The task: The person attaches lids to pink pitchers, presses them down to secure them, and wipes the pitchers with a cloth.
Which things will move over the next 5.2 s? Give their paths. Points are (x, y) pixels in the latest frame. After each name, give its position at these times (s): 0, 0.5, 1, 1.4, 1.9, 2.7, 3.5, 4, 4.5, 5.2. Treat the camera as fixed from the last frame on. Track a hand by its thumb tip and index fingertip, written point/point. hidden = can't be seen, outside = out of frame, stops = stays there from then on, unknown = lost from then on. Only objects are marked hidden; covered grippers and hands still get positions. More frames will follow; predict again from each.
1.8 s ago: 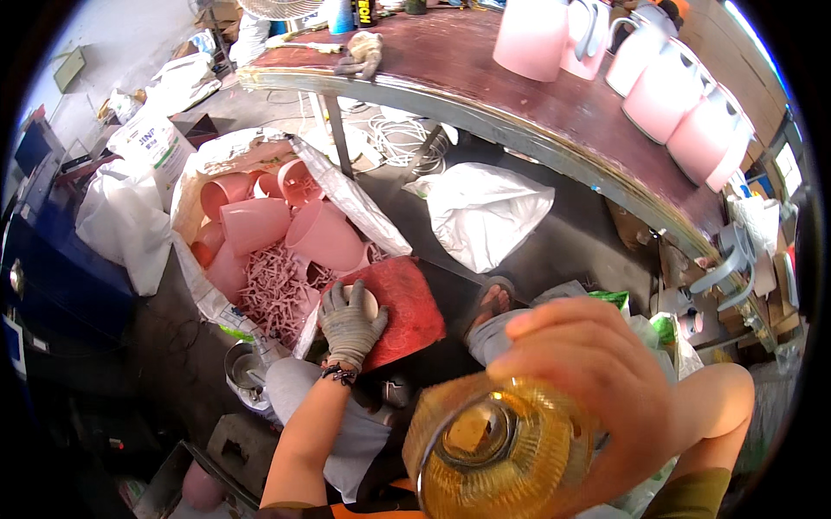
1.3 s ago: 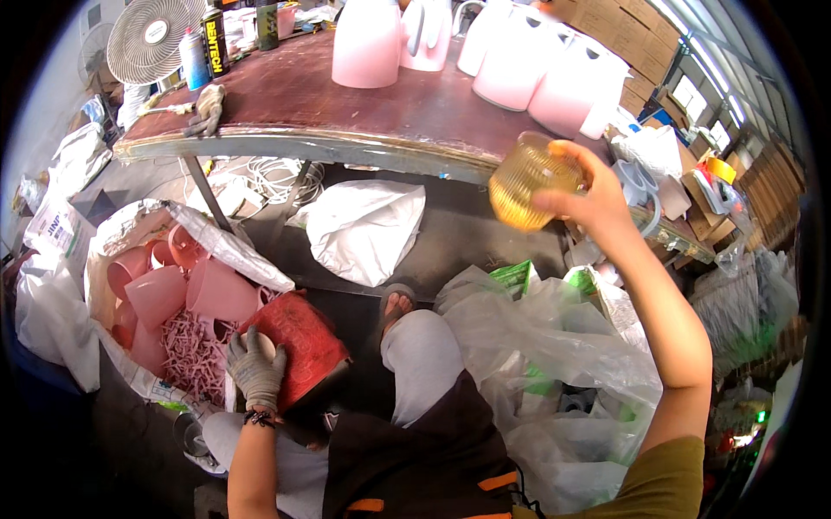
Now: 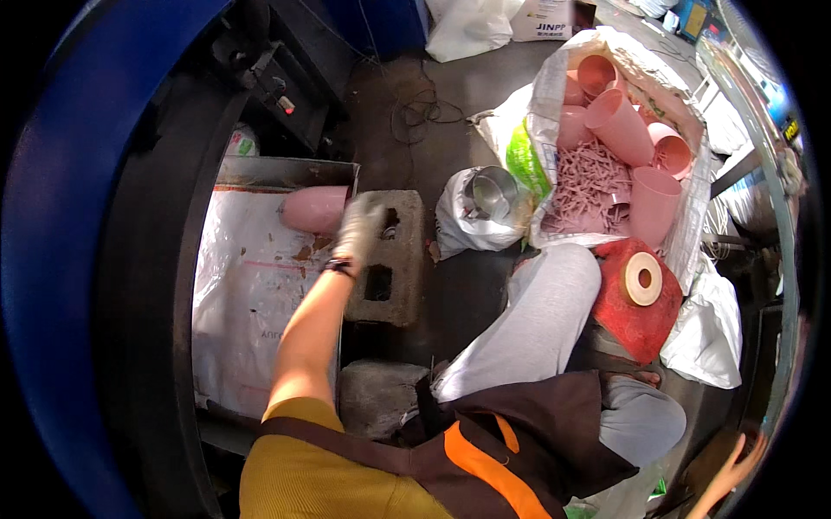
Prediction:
pink pitcher body: (316, 209) (318, 212) (408, 168) (639, 380) (610, 422) (580, 430) (585, 447) (586, 443) (594, 447) (581, 448)
grey pitcher lid with handle: hidden hidden hidden hidden hidden hidden hidden hidden (635, 503) (647, 406)
left hand: (378, 213)/(377, 208) (342, 229)/(340, 227) (364, 180)/(369, 170) (661, 297)/(656, 282) (598, 406)/(610, 394) (607, 393)/(633, 382) (632, 410)/(632, 404) (625, 398)/(627, 402) (633, 401)/(640, 409) (650, 352)/(655, 382)

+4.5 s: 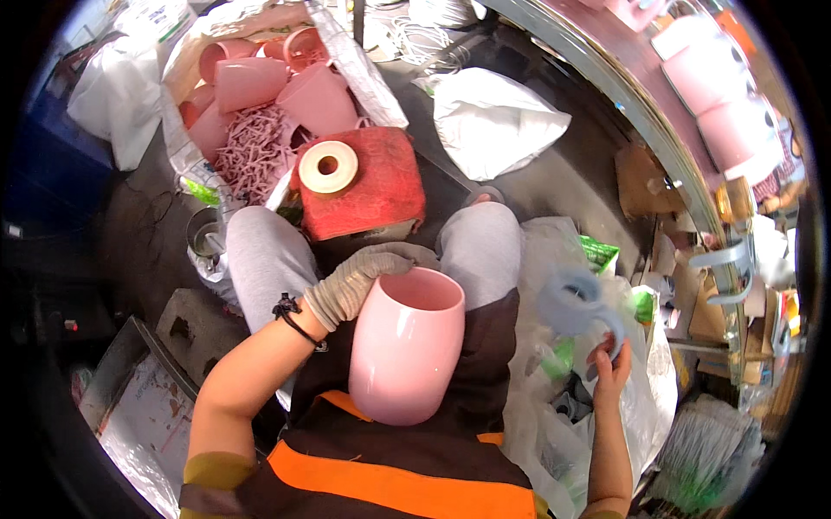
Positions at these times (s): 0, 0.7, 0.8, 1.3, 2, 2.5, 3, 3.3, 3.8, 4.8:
pink pitcher body: (406, 346) (417, 357) (418, 359) (423, 365) (420, 371) (415, 376) (418, 369) (435, 357) (389, 186) (373, 182)
grey pitcher lid with handle: (578, 305) (433, 255) (437, 260) (439, 276) (441, 286) (428, 293) (445, 290) (473, 281) (448, 106) (389, 132)
cream round pressing disc: (328, 166) (328, 166) (328, 166) (328, 166) (328, 166) (328, 166) (328, 166) (334, 165) (281, 137) (292, 4)
left hand: (406, 267)/(431, 261) (371, 215)/(414, 227) (366, 212)/(415, 222) (375, 225)/(420, 245) (410, 303)/(428, 274) (407, 322)/(429, 283) (405, 307)/(426, 277) (357, 181)/(342, 139) (311, 151)/(278, 116) (336, 27)/outside
right hand: (593, 344)/(605, 321) (469, 257)/(455, 261) (468, 260)/(453, 258) (468, 273)/(454, 258) (468, 288)/(455, 264) (460, 298)/(451, 266) (466, 344)/(466, 295) (492, 330)/(490, 280) (441, 160)/(456, 122) (401, 176)/(428, 135)

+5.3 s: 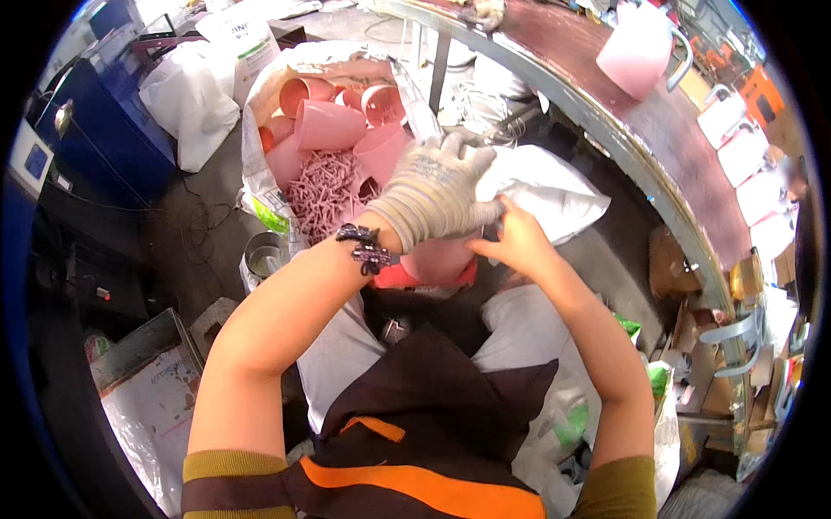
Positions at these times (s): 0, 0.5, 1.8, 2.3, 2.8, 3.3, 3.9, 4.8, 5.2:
pink pitcher body: (439, 257) (491, 223) (637, 75) (641, 54) stops
grey pitcher lid with handle: (483, 223) (576, 188) (667, 39) (663, 25) stops
cream round pressing disc: (461, 166) (397, 162) (404, 242) (398, 236) (408, 244) (398, 235) stops
clear plastic bag of lids: (561, 435) (561, 435) (561, 435) (561, 435) (561, 435) (587, 458) (588, 472) (582, 469) (577, 457)
white woven sack with green print: (663, 422) (663, 422) (663, 422) (663, 422) (663, 422) (663, 422) (663, 422) (663, 422) outside
left hand: (496, 207)/(486, 153) (421, 171)/(397, 146) (422, 254)/(406, 217) (419, 245)/(403, 214) (427, 257)/(429, 236) (540, 398)/(551, 393) (515, 480)/(526, 471) (541, 482)/(546, 475) outside/(531, 510)
right hand: (472, 254)/(492, 222) (563, 236)/(574, 216) (656, 68)/(664, 75) (312, 373)/(307, 355) (206, 496)/(201, 486) (548, 454)/(552, 450) (576, 497)/(589, 488) outside (627, 478)/(629, 486)

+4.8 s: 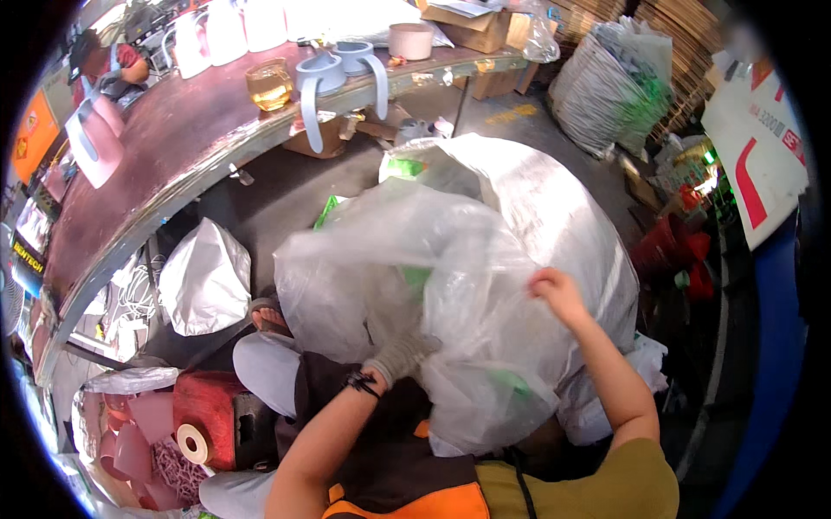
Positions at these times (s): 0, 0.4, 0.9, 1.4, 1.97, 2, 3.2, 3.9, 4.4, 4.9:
clear plastic bag of lids: (435, 305) (422, 308) (405, 290) (422, 304) (433, 317) (433, 333) (452, 284) (446, 259) (357, 293) (357, 293)
white woven sack with green print: (552, 214) (544, 205) (540, 224) (555, 228) (485, 227) (483, 237) (396, 151) hidden hidden hidden
left hand: (444, 348)/(445, 335) (473, 378)/(471, 366) (443, 267)/(443, 242) (467, 281)/(466, 279) (464, 317)/(464, 304) (459, 332)/(461, 317) (351, 267)/(341, 240) (319, 341)/(317, 330) (288, 391)/(284, 377) outside
right hand: (528, 292)/(522, 291) (488, 224)/(502, 217) (473, 266)/(483, 265) (475, 286)/(483, 283) (465, 342)/(468, 333) (454, 357)/(456, 347) (534, 255)/(532, 238) (411, 213)/(411, 194) (282, 333)/(285, 323) (261, 381)/(269, 380)

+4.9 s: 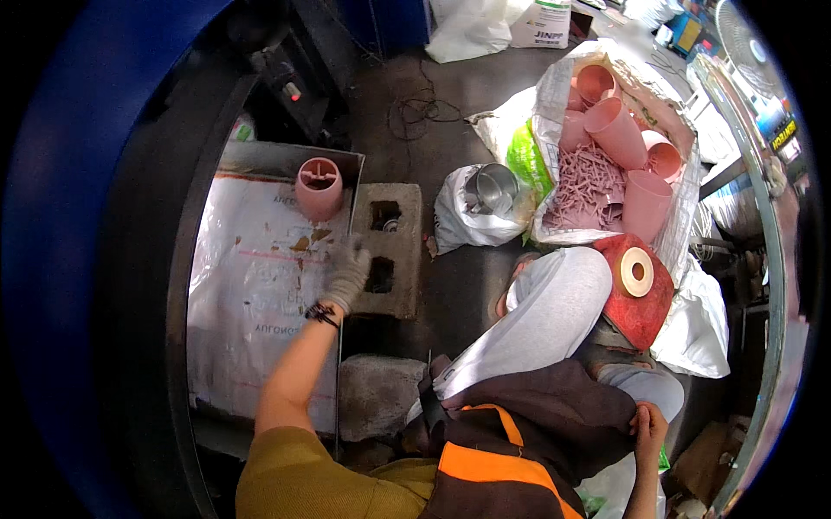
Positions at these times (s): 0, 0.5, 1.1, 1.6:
pink pitcher body: (318, 188) (336, 188) (752, 315) (710, 395)
left hand: (367, 248)/(362, 239) (325, 194)/(314, 185) (638, 326)/(644, 321) (665, 353)/(681, 340)
right hand: (643, 408)/(636, 410) (630, 419)/(629, 416) (683, 332)/(659, 343) (638, 394)/(641, 399)

